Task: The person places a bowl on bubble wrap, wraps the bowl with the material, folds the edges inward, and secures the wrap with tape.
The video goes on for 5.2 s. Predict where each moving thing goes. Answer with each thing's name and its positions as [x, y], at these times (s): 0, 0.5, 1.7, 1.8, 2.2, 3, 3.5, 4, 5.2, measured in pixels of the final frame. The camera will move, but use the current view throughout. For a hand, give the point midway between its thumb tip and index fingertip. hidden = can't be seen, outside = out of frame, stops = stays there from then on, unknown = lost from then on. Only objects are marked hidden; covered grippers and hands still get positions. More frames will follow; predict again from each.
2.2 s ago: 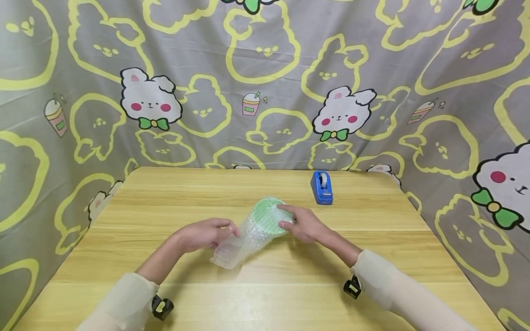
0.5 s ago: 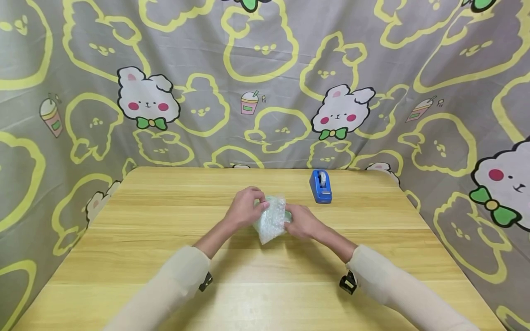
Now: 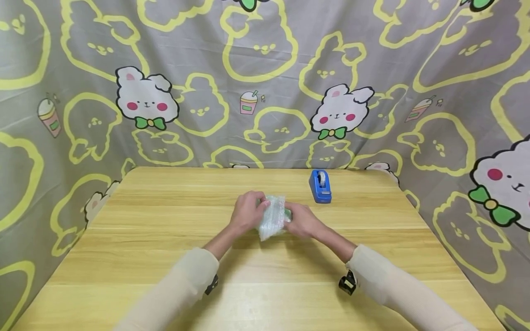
left hand: [268, 206] [267, 205] [264, 217] [265, 221] [269, 221] [271, 221] [270, 222] [272, 218] unknown
right hand: [277, 217] [280, 211] [275, 210] [274, 210] [275, 209] [278, 204] stops

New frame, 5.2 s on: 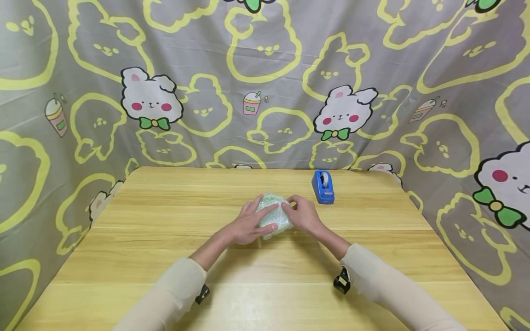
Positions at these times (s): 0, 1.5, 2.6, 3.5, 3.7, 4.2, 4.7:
right hand: [284, 205] [328, 193] [329, 192] [335, 184] stops

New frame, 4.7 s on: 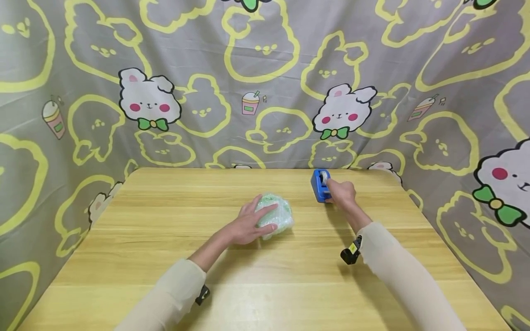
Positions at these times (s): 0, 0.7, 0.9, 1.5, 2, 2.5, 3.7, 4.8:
right hand: [334, 186] [337, 189] [337, 186] [334, 189] [331, 188] [330, 192] [328, 193] [329, 198]

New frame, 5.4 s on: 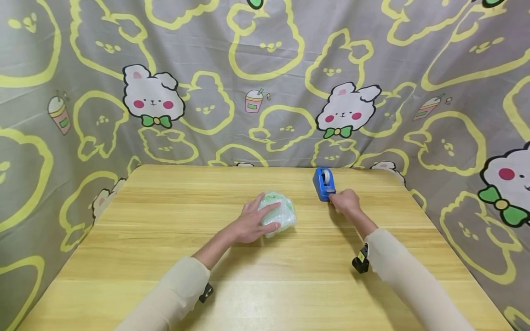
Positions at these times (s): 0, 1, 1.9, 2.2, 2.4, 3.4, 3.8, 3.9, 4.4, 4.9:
strip of clear tape: [330, 193] [331, 196] [288, 195] [279, 199] [278, 200] [280, 204] [280, 205] [280, 205] [285, 204] [288, 202]
right hand: [334, 202] [331, 203] [291, 196] [284, 200] [283, 201] [285, 206] [286, 206] [287, 206] [291, 208] [295, 204]

